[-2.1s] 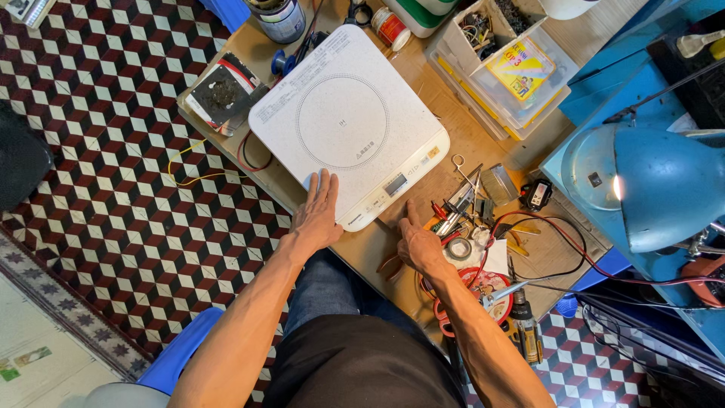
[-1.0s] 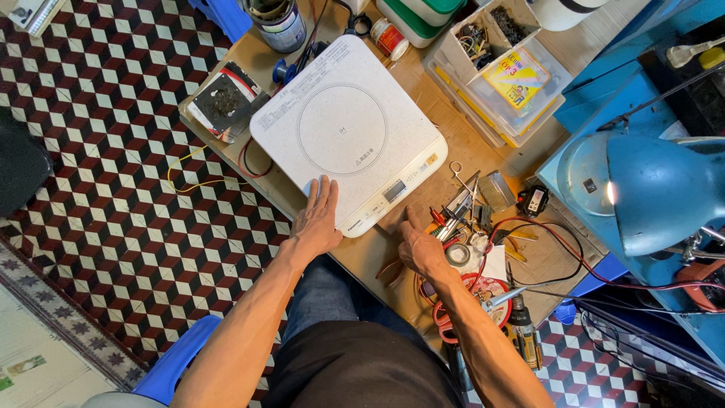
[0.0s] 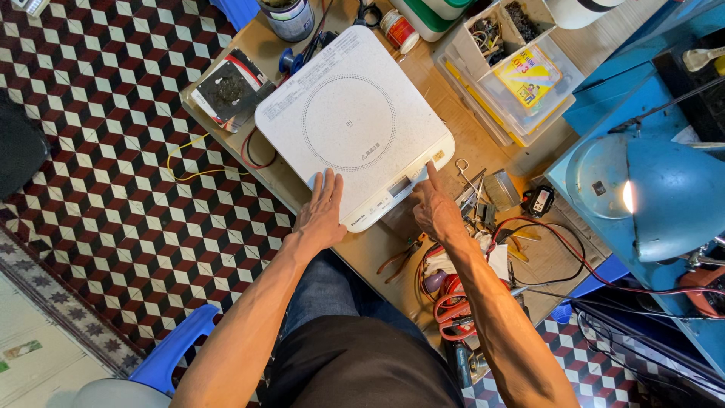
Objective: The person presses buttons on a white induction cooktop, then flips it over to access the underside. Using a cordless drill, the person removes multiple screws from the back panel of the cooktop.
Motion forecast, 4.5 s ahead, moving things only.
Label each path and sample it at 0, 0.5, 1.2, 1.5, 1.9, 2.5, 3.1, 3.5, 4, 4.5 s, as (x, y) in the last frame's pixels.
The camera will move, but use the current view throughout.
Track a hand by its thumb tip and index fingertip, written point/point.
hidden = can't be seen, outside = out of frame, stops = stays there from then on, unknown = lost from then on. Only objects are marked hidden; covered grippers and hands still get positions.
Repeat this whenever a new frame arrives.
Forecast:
right hand: (427, 208)/(417, 188) (420, 209)/(417, 188) (429, 195)/(426, 178) (429, 203)/(424, 185) (422, 218)/(426, 182) (418, 214)/(412, 195) (424, 206)/(418, 188) (424, 203)/(417, 186) (427, 206)/(420, 188) (426, 189)/(427, 165)

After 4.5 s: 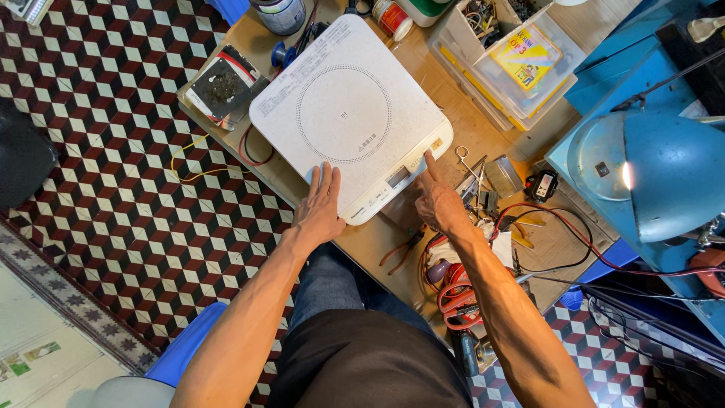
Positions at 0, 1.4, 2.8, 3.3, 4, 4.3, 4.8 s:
right hand: (426, 181)/(426, 156) (424, 198)/(415, 161) (423, 178)/(424, 154) (426, 197)/(415, 173) (425, 192)/(417, 178) (423, 191)/(413, 183) (426, 196)/(416, 180)

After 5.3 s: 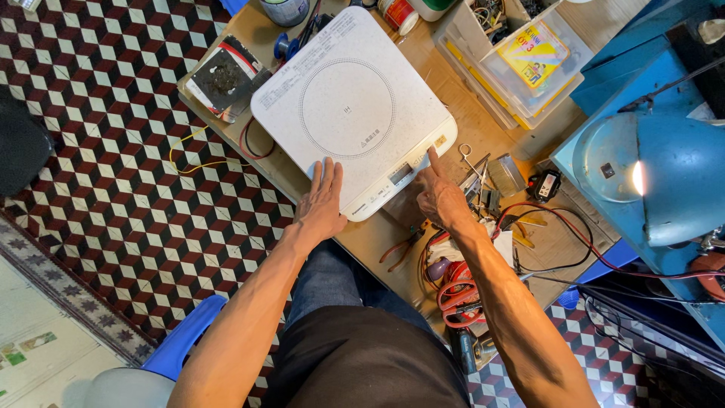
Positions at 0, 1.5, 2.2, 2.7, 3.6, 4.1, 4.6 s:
right hand: (429, 194)/(418, 181) (431, 195)/(420, 179) (428, 179)/(426, 160) (426, 179)/(430, 154) (427, 184)/(418, 181) (432, 195)/(419, 181) (430, 199)/(420, 186)

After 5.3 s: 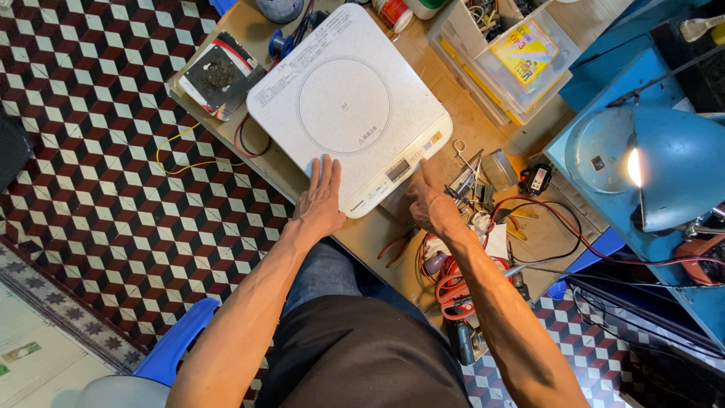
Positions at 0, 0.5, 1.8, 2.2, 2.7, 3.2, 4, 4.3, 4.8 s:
white induction cooktop: (349, 111) (349, 111) (327, 106) (330, 107) (336, 110) stops
left hand: (337, 214)/(333, 161) (337, 216)/(331, 161) (306, 137)/(315, 88) (300, 131)/(315, 85) (276, 98)/(276, 48) (284, 99)/(281, 49) stops
right hand: (420, 184)/(421, 164) (390, 211)/(387, 190) (328, 240)/(340, 228) (322, 237)/(332, 225) (345, 153)/(377, 141) (428, 106)/(453, 97) (419, 96)/(421, 102) (417, 84)/(423, 101) (419, 86)/(425, 97)

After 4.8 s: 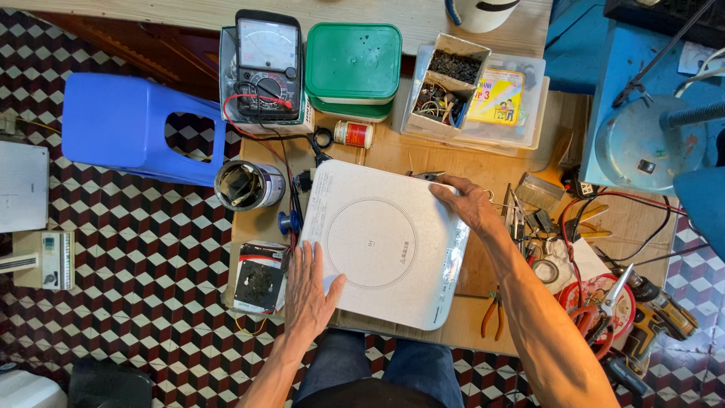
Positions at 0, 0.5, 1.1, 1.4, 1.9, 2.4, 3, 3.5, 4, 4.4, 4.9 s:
white induction cooktop: (382, 244) (382, 244) (384, 245) (385, 248) (389, 254) (395, 248) (398, 244) (396, 237) (388, 247) (381, 237) (399, 277)
black power plug with cord: (321, 156) (321, 156) (321, 156) (321, 156) (321, 156) (321, 156) (322, 140) (331, 156) stops
left hand: (343, 278)/(313, 245) (348, 283)/(312, 246) (337, 271)/(316, 242) (323, 246)/(309, 231) (323, 248)/(315, 244) (303, 186)/(312, 189) (309, 127)/(315, 138) (313, 207)/(310, 202) (321, 224)/(326, 226) (280, 221)/(310, 213) (292, 242)/(312, 218)
right hand: (434, 188)/(440, 179) (433, 186)/(438, 185) (500, 220)/(494, 218) (481, 277)/(485, 268) (449, 288)/(447, 290) (450, 275)/(451, 278) (452, 262)/(455, 268) (456, 264)/(457, 269) (446, 278)/(467, 264) (455, 296)/(492, 272) (506, 338)/(539, 321)

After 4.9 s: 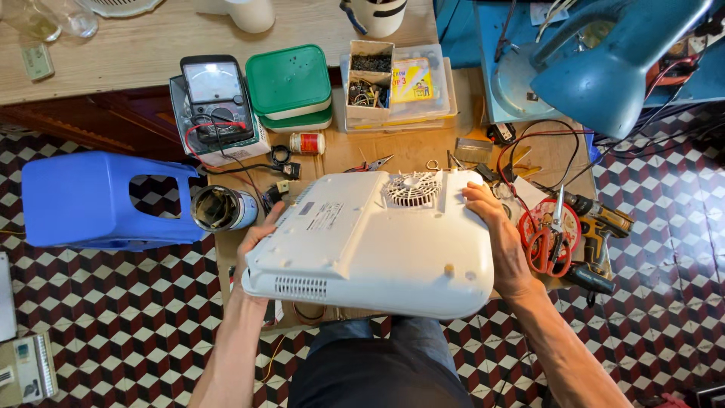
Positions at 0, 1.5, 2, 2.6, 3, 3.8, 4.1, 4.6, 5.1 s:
left hand: (269, 232)/(281, 210) (313, 238)/(282, 231) (409, 276)/(388, 242) (444, 284)/(410, 255) (446, 288)/(410, 251) (440, 286)/(404, 249) (436, 284)/(405, 250) (437, 285)/(409, 250) (448, 288)/(414, 250)
right hand: (458, 236)/(470, 204) (422, 217)/(435, 209) (551, 251)/(548, 247) (496, 246)/(490, 239) (492, 261)/(478, 248) (480, 261)/(465, 239) (482, 241)/(485, 239) (568, 223)/(561, 232) (574, 246)/(592, 244)

